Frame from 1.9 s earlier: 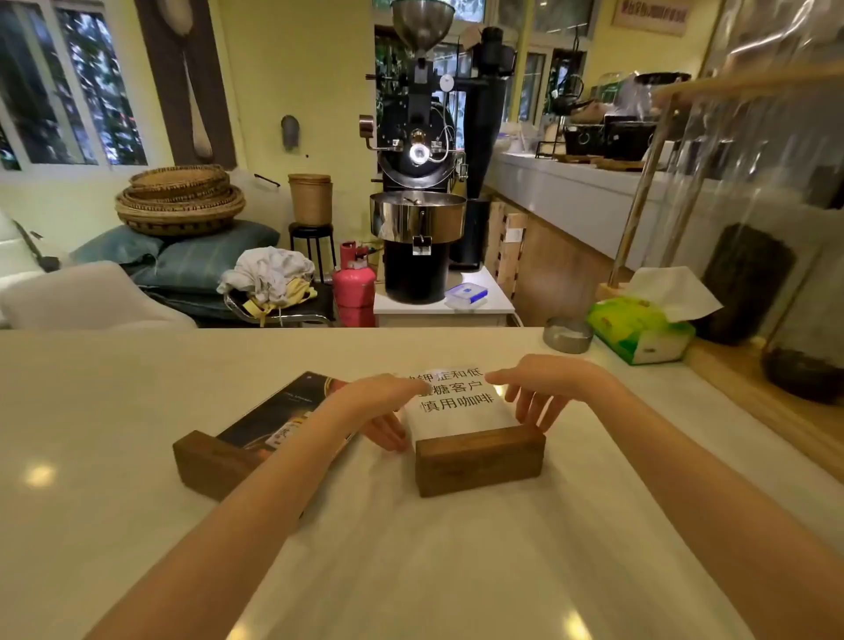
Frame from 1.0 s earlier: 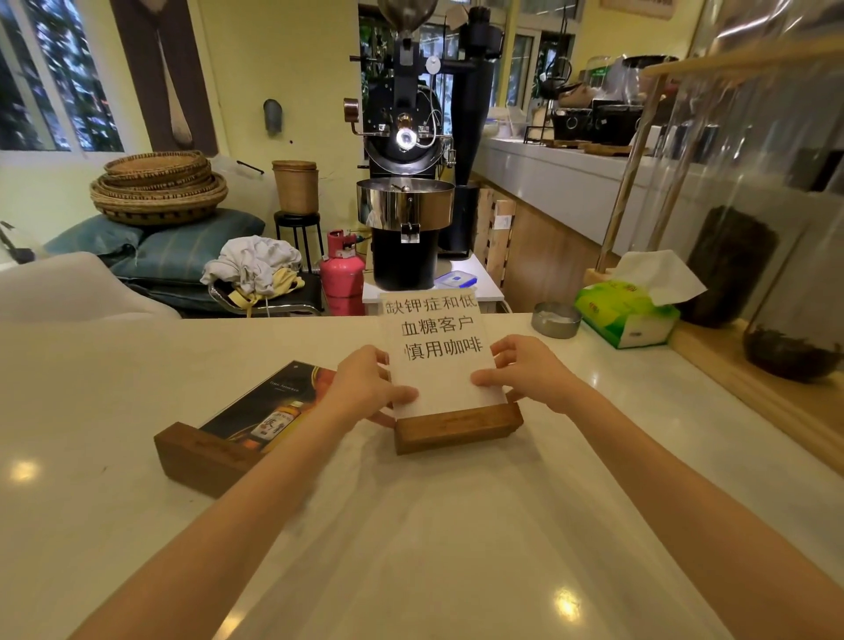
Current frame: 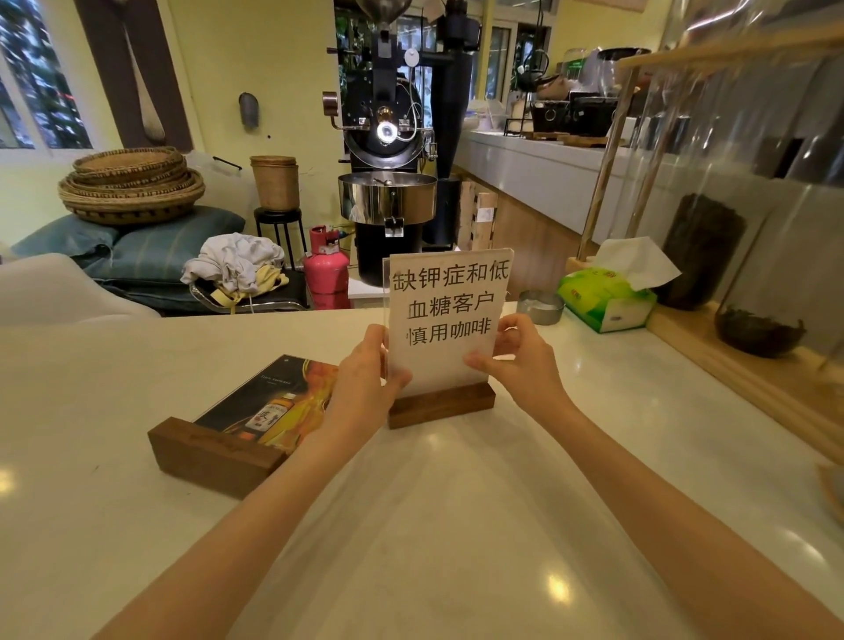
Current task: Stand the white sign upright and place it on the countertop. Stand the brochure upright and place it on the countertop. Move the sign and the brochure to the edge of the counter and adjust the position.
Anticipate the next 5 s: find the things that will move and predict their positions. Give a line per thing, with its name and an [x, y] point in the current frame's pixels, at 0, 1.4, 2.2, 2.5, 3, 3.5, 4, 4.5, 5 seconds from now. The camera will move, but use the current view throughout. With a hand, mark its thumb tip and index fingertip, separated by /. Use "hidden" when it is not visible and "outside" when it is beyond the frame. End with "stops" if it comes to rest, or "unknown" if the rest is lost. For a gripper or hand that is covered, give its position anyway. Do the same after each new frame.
white sign with Chinese text on wooden base: [446, 338] [443, 335] [443, 335] [443, 335] [443, 335] [443, 335] [452, 337] [537, 335] [651, 342]
black and orange brochure on wooden base: [251, 422] [268, 406] [287, 344] [291, 347] [292, 349] [295, 348] [312, 344] [401, 322] [516, 310]
left hand: [410, 368]/[398, 344] [250, 396]/[243, 381] [273, 360]/[257, 312] [275, 364]/[257, 322] [308, 372]/[251, 311] [318, 375]/[252, 314] [329, 373]/[265, 313] [412, 351]/[360, 291] [522, 340]/[478, 284]
right hand: [463, 353]/[492, 328] [304, 402]/[337, 376] [327, 368]/[348, 321] [333, 374]/[353, 330] [378, 355]/[386, 340] [475, 353]/[482, 320] [478, 358]/[470, 326] [559, 360]/[555, 329] [672, 371]/[674, 339]

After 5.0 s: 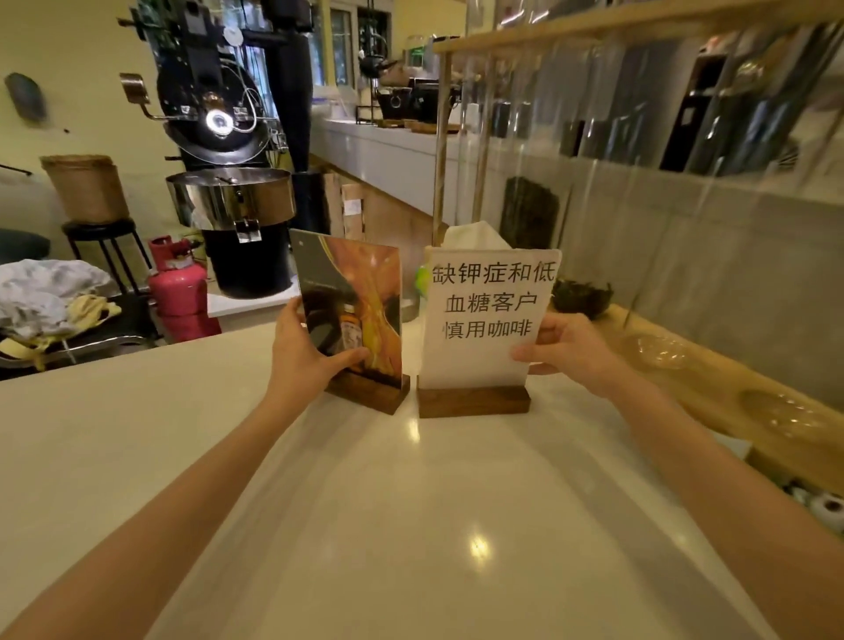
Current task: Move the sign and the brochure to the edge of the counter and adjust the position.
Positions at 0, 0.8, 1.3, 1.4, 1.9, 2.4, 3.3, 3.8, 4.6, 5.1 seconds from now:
white sign with Chinese text on wooden base: [484, 333] [587, 322] [616, 323] [619, 324] [622, 321] [617, 326] [617, 326] [617, 326] [617, 326] [623, 322]
black and orange brochure on wooden base: [353, 321] [474, 299] [510, 289] [515, 288] [523, 284] [528, 283] [526, 280] [534, 273] [542, 270] [545, 273]
left hand: [369, 350]/[313, 295] [478, 326]/[436, 273] [514, 321]/[479, 261] [518, 323]/[484, 258] [524, 335]/[491, 249] [534, 312]/[502, 262] [503, 337]/[513, 330] [515, 332]/[520, 333] [534, 339]/[537, 350] [562, 363]/[566, 351]
right hand: [510, 355]/[506, 325] [609, 357]/[613, 338] [636, 359]/[640, 334] [638, 358]/[642, 335] [638, 353]/[643, 336] [649, 286]/[682, 245] [536, 231]/[549, 241] [544, 225]/[553, 232] [577, 235]/[583, 233] [612, 258]/[615, 251]

